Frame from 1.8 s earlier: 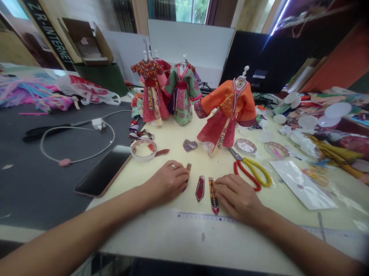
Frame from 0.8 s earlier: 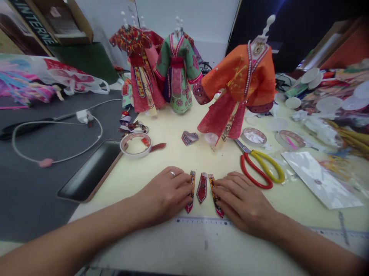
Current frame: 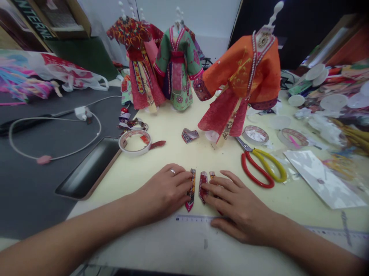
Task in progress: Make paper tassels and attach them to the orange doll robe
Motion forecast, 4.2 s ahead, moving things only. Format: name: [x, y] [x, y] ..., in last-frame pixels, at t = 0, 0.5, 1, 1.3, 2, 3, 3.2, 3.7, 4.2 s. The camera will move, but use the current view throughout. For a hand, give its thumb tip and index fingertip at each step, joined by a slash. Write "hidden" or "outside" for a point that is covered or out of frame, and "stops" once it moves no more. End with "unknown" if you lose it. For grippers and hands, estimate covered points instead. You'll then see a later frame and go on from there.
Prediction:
yellow and black patterned pointed strip: [213, 184] [213, 184] [213, 184] [215, 192] stops
right hand: [213, 221]/[202, 200] [214, 221]/[203, 202] [214, 221]/[203, 204] [220, 202]/[212, 190] [219, 204]/[212, 196] unknown

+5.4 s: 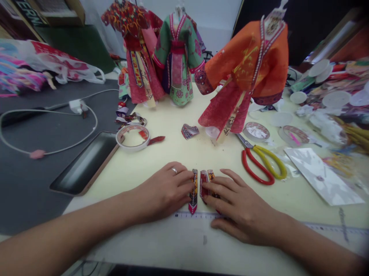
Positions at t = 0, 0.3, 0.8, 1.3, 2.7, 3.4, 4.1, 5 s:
left hand: [192, 194]/[197, 191] [192, 194]/[199, 187] [193, 193]/[197, 188] [193, 194]/[196, 188] [193, 194]/[198, 188] [193, 197]/[198, 187] [195, 204]/[201, 189] [195, 204]/[197, 190]
right hand: [214, 222]/[203, 200] [215, 214]/[204, 197] [221, 199]/[212, 188] [222, 195]/[214, 189] [222, 196]/[212, 187] [221, 198]/[212, 187] [220, 199]/[212, 191] [219, 199]/[211, 191]

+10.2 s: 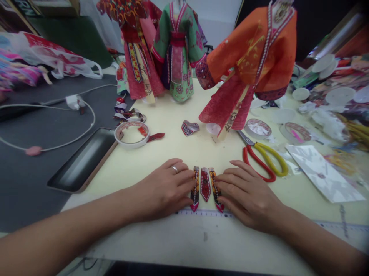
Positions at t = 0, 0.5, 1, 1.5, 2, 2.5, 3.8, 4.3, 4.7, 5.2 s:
patterned band with red edges: [190, 127] [190, 127] [190, 127] [190, 127] [190, 127] [190, 127] [190, 127] [193, 123] [223, 129] [222, 148]
left hand: [194, 198]/[198, 186] [194, 198]/[198, 187] [194, 198]/[198, 187] [190, 187]/[184, 189] [177, 168]/[165, 187] [175, 162]/[165, 178] [166, 120]/[166, 123] [182, 119]/[184, 124] [208, 122]/[216, 120] [214, 150]/[213, 142]
right hand: [221, 196]/[214, 187] [222, 195]/[214, 187] [222, 195]/[213, 187] [228, 190]/[220, 185] [242, 180]/[252, 190] [240, 179]/[260, 199] [232, 179]/[235, 186] [235, 180]/[238, 188] [250, 159]/[247, 140] [236, 152]/[233, 158]

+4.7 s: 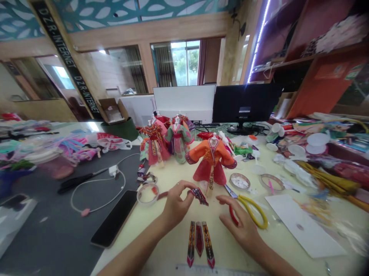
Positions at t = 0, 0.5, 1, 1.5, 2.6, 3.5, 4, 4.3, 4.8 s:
patterned band with red edges: [199, 195] [201, 206] [202, 212] [201, 216] [198, 222] stops
left hand: [191, 191]/[195, 189] [198, 208]/[196, 203] [200, 209]/[198, 204] [195, 213]/[195, 216] [193, 217]/[188, 222] [193, 218]/[188, 222] [193, 219]/[187, 220] [192, 219]/[185, 215] [193, 219]/[187, 206]
right hand: [221, 214]/[219, 199] [207, 210]/[210, 213] [208, 211]/[210, 215] [206, 215]/[209, 218] [206, 219]/[208, 222] [206, 219]/[209, 222] [206, 219]/[208, 216] stops

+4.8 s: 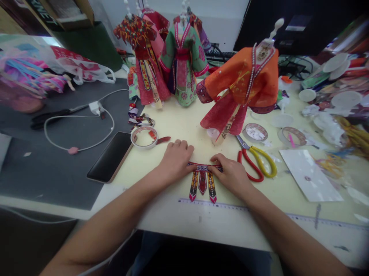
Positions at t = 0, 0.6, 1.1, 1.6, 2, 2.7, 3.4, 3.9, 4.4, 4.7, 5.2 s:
patterned band with red edges: [202, 168] [210, 167] [204, 167] stops
left hand: [196, 165]/[191, 153] [210, 182]/[210, 173] [211, 201]/[211, 174] unknown
right hand: [211, 166]/[212, 162] [211, 166]/[212, 162] [212, 166]/[213, 162] [223, 160]/[222, 156] [211, 174]/[206, 173] [213, 168]/[211, 165] [213, 168]/[211, 166] [210, 171]/[208, 172] stops

